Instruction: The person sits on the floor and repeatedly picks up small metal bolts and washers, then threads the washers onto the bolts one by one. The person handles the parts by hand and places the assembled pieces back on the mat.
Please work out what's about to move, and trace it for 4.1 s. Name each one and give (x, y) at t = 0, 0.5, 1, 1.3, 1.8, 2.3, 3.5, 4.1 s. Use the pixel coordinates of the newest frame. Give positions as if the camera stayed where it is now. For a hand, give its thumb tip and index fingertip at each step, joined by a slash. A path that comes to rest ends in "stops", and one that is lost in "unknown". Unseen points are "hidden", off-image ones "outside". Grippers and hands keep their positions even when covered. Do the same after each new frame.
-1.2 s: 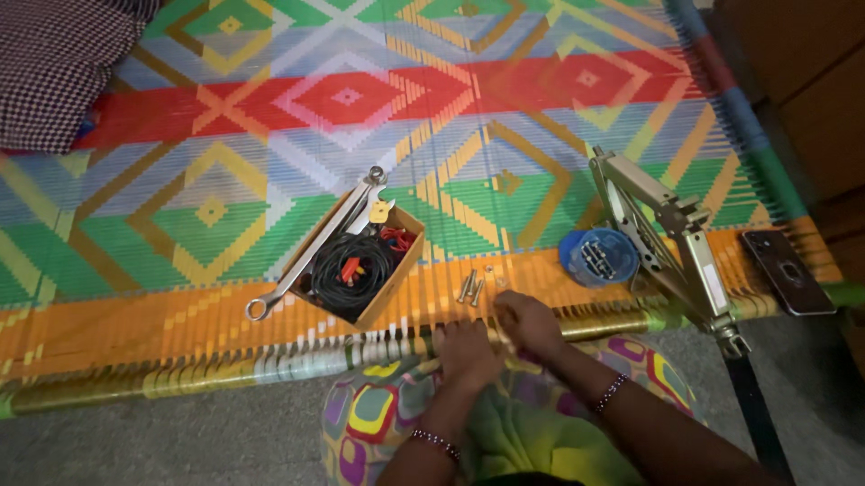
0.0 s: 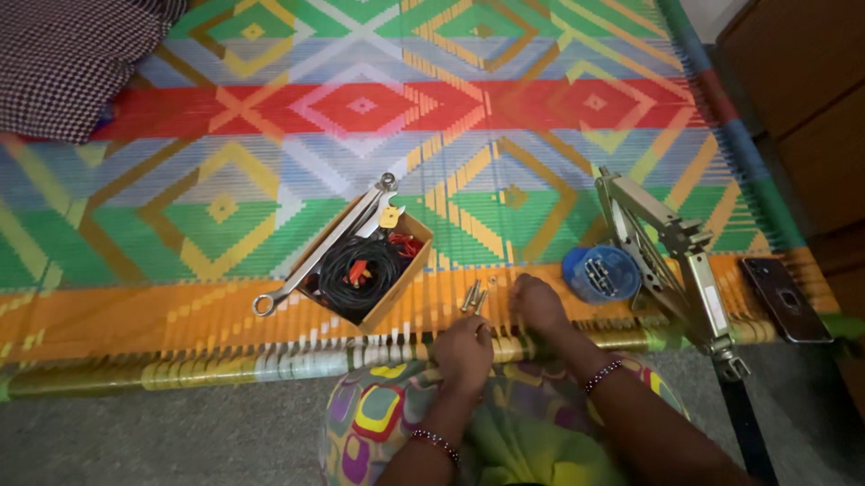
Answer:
metal bolt: (480, 301) (478, 302) (471, 314) (494, 335) (505, 329) (512, 325) (499, 323) (498, 318)
small metal washer: hidden hidden hidden hidden (527, 327) (521, 320) (511, 326) (550, 305)
left hand: (486, 327)/(484, 326) (468, 323)/(464, 310) (478, 316)/(470, 306) (512, 335)/(509, 333) (502, 329)/(507, 331) (506, 330)/(510, 335) (502, 330)/(493, 316) (498, 323)/(503, 315)
right hand: (513, 297)/(517, 294) (503, 302)/(499, 292) (495, 317)/(490, 309) (516, 347)/(517, 329) (534, 318)/(528, 301) (528, 315)/(527, 315) (524, 328)/(513, 324) (550, 307)/(547, 297)

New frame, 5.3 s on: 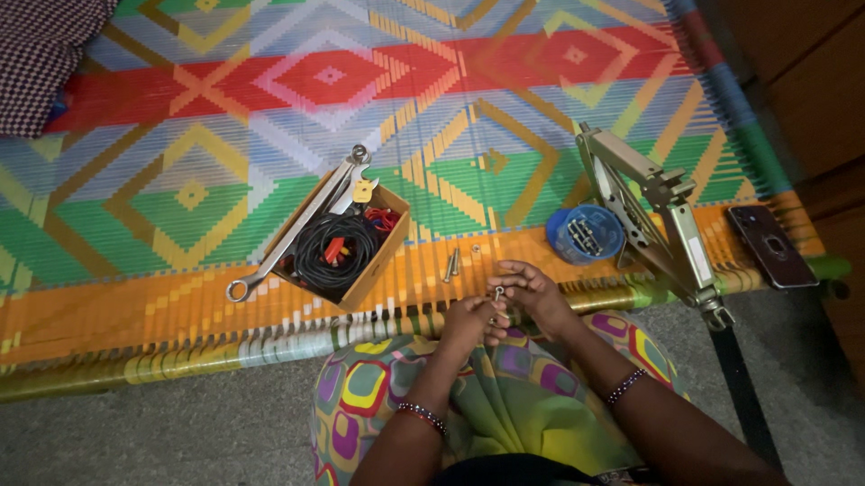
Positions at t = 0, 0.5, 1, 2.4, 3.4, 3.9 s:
right hand: (509, 291)/(501, 265) (506, 294)/(497, 266) (502, 293)/(497, 273) (504, 294)/(502, 288) stops

